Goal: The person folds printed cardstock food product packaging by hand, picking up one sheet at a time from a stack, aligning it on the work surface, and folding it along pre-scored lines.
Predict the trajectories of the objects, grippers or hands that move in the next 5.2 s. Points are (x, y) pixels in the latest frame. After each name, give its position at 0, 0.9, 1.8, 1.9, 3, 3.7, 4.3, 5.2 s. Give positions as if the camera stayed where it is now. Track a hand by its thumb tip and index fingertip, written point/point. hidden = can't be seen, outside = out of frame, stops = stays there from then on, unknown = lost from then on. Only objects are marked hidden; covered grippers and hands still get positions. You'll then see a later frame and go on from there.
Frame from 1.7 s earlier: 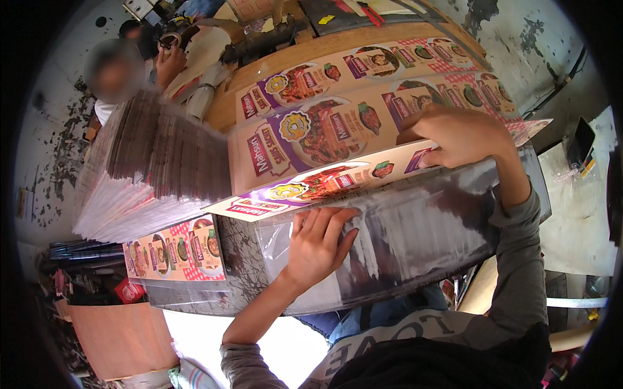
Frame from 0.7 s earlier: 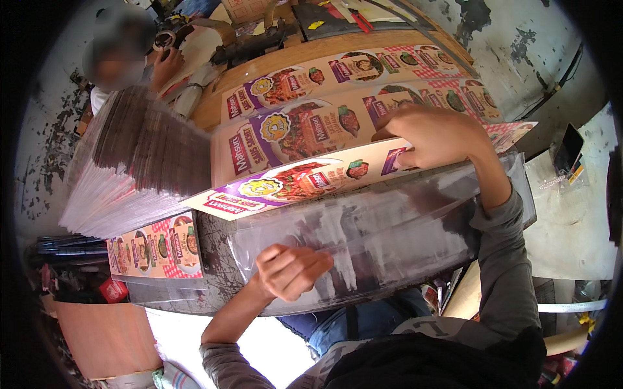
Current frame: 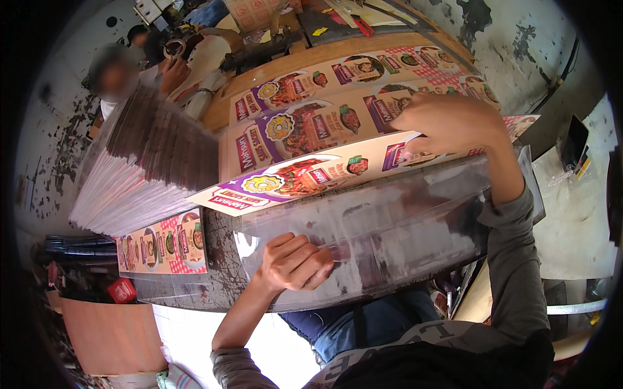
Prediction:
printed Mahsuri cardstock sheet: (373, 161) (320, 181) (400, 167) (400, 167) (398, 173) (401, 173) (401, 177) (402, 168)
clear plastic sleeve: (389, 230) (389, 230) (389, 230) (389, 230) (395, 256) (399, 257) stops
left hand: (327, 256)/(321, 256) (326, 254)/(319, 257) (269, 234)/(245, 231) (266, 235)/(244, 233) (236, 242)/(232, 230) (237, 241)/(234, 232) (237, 242)/(234, 234) (244, 241)/(233, 235)
right hand: (412, 154)/(402, 132) (375, 155)/(347, 130) (421, 152)/(425, 133) (421, 150)/(428, 131) (408, 153)/(424, 130) (412, 155)/(426, 135) (414, 160)/(432, 138) (412, 153)/(425, 127)

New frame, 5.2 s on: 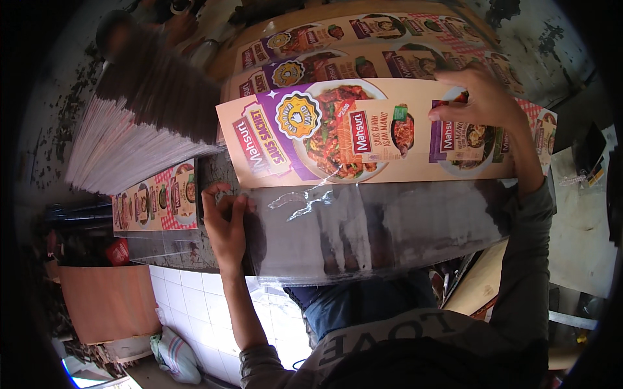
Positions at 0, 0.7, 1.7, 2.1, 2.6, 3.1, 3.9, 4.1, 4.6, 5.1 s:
printed Mahsuri cardstock sheet: (419, 131) (421, 134) (404, 157) (404, 159) (401, 163) (403, 169) (399, 160) (399, 160) (400, 165) (400, 166)
clear plastic sleeve: (409, 228) (406, 229) (411, 236) (402, 226) (392, 228) (394, 232) (401, 225) stops
left hand: (240, 196)/(229, 189) (239, 195)/(231, 195) (237, 218)/(218, 190) (229, 198)/(220, 183) (228, 198)/(220, 187) (224, 199)/(220, 191) (225, 193)/(222, 185) (233, 195)/(213, 178) (297, 196)/(269, 151) (298, 199)/(270, 153)
right hand: (431, 115)/(447, 92) (437, 121)/(441, 98) (415, 123)/(442, 107) (327, 105)/(347, 96) (332, 125)/(332, 106) (331, 132)/(327, 112) (376, 137)/(363, 91) (465, 149)/(466, 101) (471, 161)/(486, 109) (473, 160)/(487, 109)

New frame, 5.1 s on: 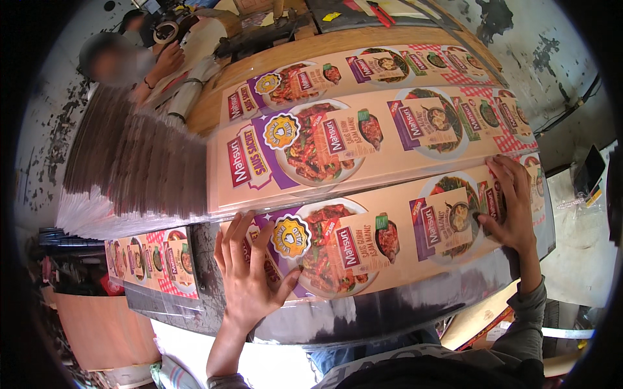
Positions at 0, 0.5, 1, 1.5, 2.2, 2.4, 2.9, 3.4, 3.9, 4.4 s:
printed Mahsuri cardstock sheet: (404, 235) (401, 229) (402, 242) (401, 242) (403, 244) (406, 249) (408, 260) (406, 254) (404, 243) (404, 244)
left hand: (299, 269)/(267, 225) (294, 263)/(268, 225) (293, 272)/(269, 234) (303, 274)/(277, 227) (312, 269)/(288, 228) (312, 271)/(288, 234) (315, 278)/(284, 246) (306, 283)/(280, 243) (301, 281)/(276, 230) (291, 277)/(264, 233)
right hand: (476, 217)/(493, 161) (477, 211)/(491, 164) (476, 220)/(488, 175) (476, 220)/(486, 172) (477, 216)/(486, 172) (479, 216)/(488, 176) (479, 219)/(492, 184) (487, 218)/(492, 186) (484, 215)/(490, 174) (480, 219)/(490, 172)

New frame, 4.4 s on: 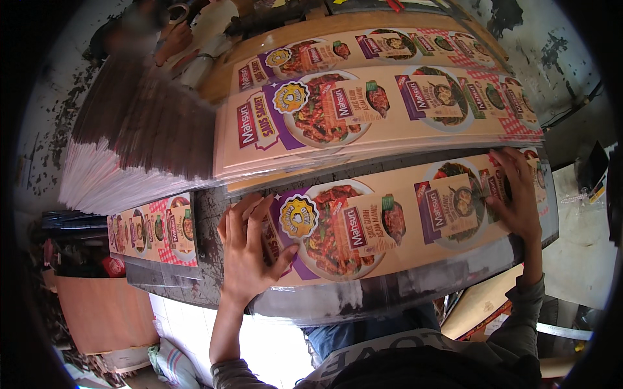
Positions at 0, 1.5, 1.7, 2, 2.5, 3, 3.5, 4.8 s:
printed Mahsuri cardstock sheet: (410, 217) (414, 238) stops
left hand: (294, 248)/(268, 199) (293, 247)/(269, 218) (289, 243)/(270, 218) (284, 239)/(269, 218) (281, 237)/(266, 221) (282, 239)/(265, 223) (281, 238)/(266, 220) (273, 232)/(258, 227)
right hand: (486, 199)/(497, 152) (481, 208)/(500, 171) (481, 208)/(498, 169) (480, 209)/(497, 169) (481, 209)/(497, 170) (485, 204)/(498, 172) (489, 195)/(499, 172) (494, 187)/(501, 170)

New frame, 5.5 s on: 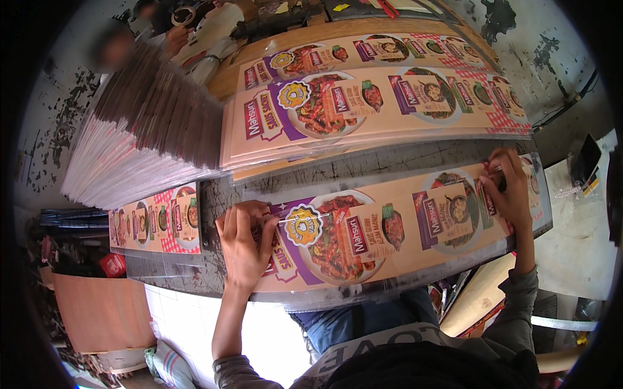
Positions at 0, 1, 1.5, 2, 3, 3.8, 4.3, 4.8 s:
printed Mahsuri cardstock sheet: (409, 224) (411, 231) (412, 236) (410, 236) stops
left hand: (273, 218)/(260, 214) (270, 218)/(257, 221) (264, 220)/(254, 224) (273, 219)/(257, 220) (254, 210)/(245, 213) (247, 212)/(233, 213) stops
right hand: (484, 179)/(494, 170) (487, 177)/(497, 171) (489, 175)/(499, 171) (487, 175)/(495, 168) (513, 157)/(522, 156) stops

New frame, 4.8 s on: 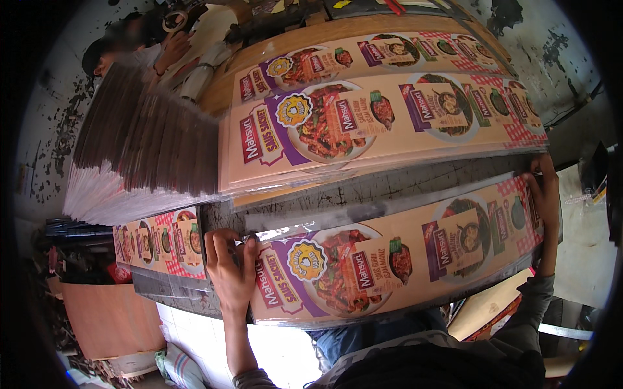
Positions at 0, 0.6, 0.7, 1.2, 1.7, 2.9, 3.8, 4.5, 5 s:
printed Mahsuri cardstock sheet: (418, 257) (418, 258) (415, 256) (417, 257) (414, 257) (412, 244) (430, 281) (423, 304) (439, 264)
clear plastic sleeve: (418, 257) (418, 258) (415, 256) (417, 257) (414, 257) (412, 244) (430, 280) (423, 303) (438, 262)
left hand: (248, 239)/(233, 239) (245, 240)/(234, 241) (247, 240)/(234, 241) (250, 239)/(235, 242) (243, 240)/(232, 244) (308, 275)/(370, 248) (320, 285)/(373, 262) (320, 284)/(375, 268) (340, 285)/(383, 252)
right hand: (527, 174)/(535, 168) (528, 174)/(535, 169) (528, 175)/(535, 168) (527, 175)/(535, 169) (523, 173)/(532, 170) (522, 168)/(530, 165) (494, 258)/(515, 194) (475, 238)/(493, 214) (496, 156)/(507, 164)

